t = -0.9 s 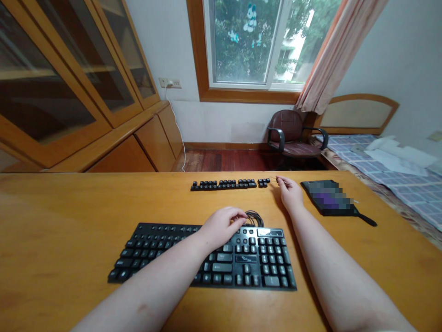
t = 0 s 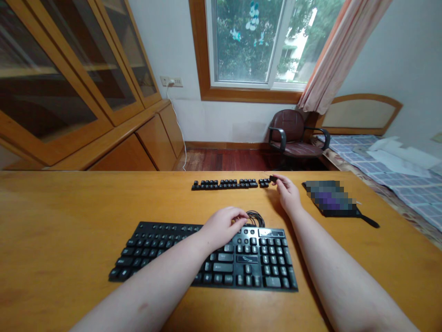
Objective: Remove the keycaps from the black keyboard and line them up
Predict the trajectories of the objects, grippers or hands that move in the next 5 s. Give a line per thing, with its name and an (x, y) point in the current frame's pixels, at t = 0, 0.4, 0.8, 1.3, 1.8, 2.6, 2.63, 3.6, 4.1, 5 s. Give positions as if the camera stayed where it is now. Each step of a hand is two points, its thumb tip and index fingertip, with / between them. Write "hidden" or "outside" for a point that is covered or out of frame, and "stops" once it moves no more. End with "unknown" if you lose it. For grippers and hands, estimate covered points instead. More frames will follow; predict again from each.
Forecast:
wire keycap puller with black handle: (274, 179) (274, 181) (273, 180) (277, 179) (275, 180) (280, 179) (280, 179) (280, 180) (287, 179) (280, 186)
black keycap: (267, 181) (268, 180) (268, 180) (269, 181) (269, 180) (269, 181) (269, 181) (269, 180) (275, 180) (277, 182)
right hand: (277, 181)/(273, 176) (274, 182)/(270, 178) (274, 181)/(271, 178) (281, 179)/(278, 176) (280, 180)/(276, 177) (284, 179)/(281, 176) (285, 179)/(281, 176) (285, 178)/(282, 178) (294, 177)/(290, 176) (278, 187)/(276, 180)

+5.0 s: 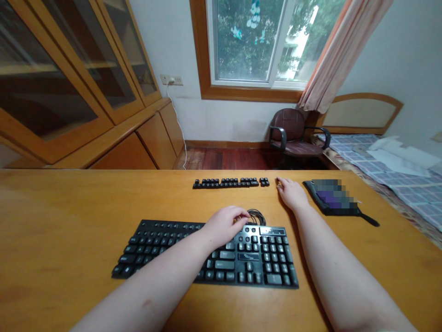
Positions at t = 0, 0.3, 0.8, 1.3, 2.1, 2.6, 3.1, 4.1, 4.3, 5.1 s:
wire keycap puller with black handle: (280, 185) (282, 185) (280, 186) (282, 184) (281, 186) (278, 187) (277, 187) (280, 194) (265, 223) (268, 227)
left hand: (248, 219)/(250, 220) (247, 219)/(250, 219) (247, 219)/(250, 220) (247, 219)/(250, 220) (247, 220)/(250, 220) (247, 220)/(250, 220) (247, 220)/(250, 221) (256, 249)/(261, 230) (258, 252)/(260, 230) (258, 246)/(259, 240)
right hand: (279, 186)/(277, 179) (280, 184)/(280, 182) (275, 185)/(274, 186) (279, 183)/(279, 179) (278, 185)/(277, 182) (276, 187)/(272, 180) (275, 188)/(271, 180) (280, 181)/(272, 191) (265, 209)/(264, 222) (264, 223)/(262, 235)

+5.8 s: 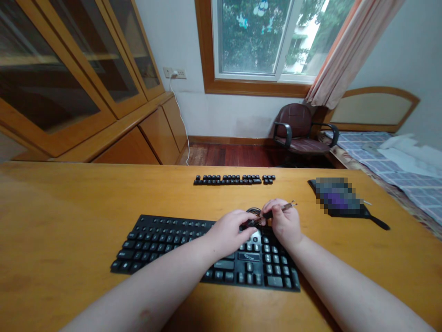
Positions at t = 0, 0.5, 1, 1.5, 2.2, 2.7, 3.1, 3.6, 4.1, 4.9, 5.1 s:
wire keycap puller with black handle: (269, 214) (270, 217) (266, 217) (263, 214) (263, 217) (269, 220) (268, 214) (263, 215) (281, 191) stops
black keycap: (253, 223) (253, 221) (250, 219) (248, 220) (247, 218) (247, 213) (243, 208) (247, 216) (272, 186) (277, 186) (277, 184)
left hand: (256, 231)/(260, 221) (255, 229)/(260, 218) (252, 223)/(258, 211) (253, 225)/(259, 211) (253, 224)/(262, 215) (250, 214)/(252, 209) (249, 214)/(248, 201) (255, 229)/(243, 212) (241, 203)/(246, 208) stops
right hand: (274, 207)/(266, 214) (270, 215)/(261, 220) (264, 220)/(259, 215) (262, 215)/(258, 215) (263, 220)/(256, 218) (262, 223)/(257, 220) (266, 217)/(260, 214) (252, 220)/(248, 212) (275, 193)/(272, 187) (280, 191)/(277, 188) (281, 191)/(277, 185)

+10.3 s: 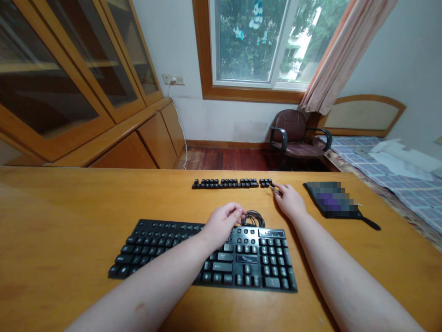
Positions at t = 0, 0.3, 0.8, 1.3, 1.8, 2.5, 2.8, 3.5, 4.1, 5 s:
wire keycap puller with black handle: (278, 191) (278, 191) (278, 191) (278, 191) (278, 190) (273, 222) (269, 232) (279, 226) (279, 231) (281, 237)
left hand: (242, 210)/(245, 215) (242, 210)/(245, 216) (242, 210)/(245, 216) (242, 210)/(245, 216) (242, 211)/(245, 216) (266, 247)/(262, 226) (268, 253)/(265, 239) (267, 239)/(268, 231) (263, 234)/(267, 226) (259, 231)/(267, 221)
right hand: (276, 192)/(274, 185) (275, 192)/(274, 183) (275, 192)/(274, 184) (275, 191)/(273, 185) (275, 190)/(274, 185) (270, 213)/(268, 221) (263, 238)/(262, 241) (277, 226)/(270, 229) (276, 237)/(267, 231) (278, 242)/(267, 232)

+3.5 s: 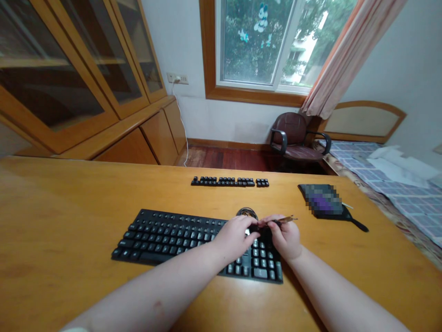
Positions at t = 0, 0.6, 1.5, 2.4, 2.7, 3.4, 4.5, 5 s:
wire keycap puller with black handle: (271, 222) (270, 226) (271, 232) (276, 219) (276, 217) (275, 219) (272, 219) (261, 219)
left hand: (259, 235)/(260, 227) (256, 229)/(260, 222) (252, 226)/(260, 218) (254, 225)/(258, 221) (252, 223)/(257, 221) (258, 234)/(260, 224) (251, 224)/(255, 219) (254, 226)/(256, 216)
right hand: (268, 223)/(262, 225) (267, 232)/(259, 227) (268, 236)/(258, 227) (270, 214)/(266, 215) (279, 212)/(271, 214) (272, 213)/(266, 217) (268, 217)/(263, 213) (261, 222)/(258, 217)

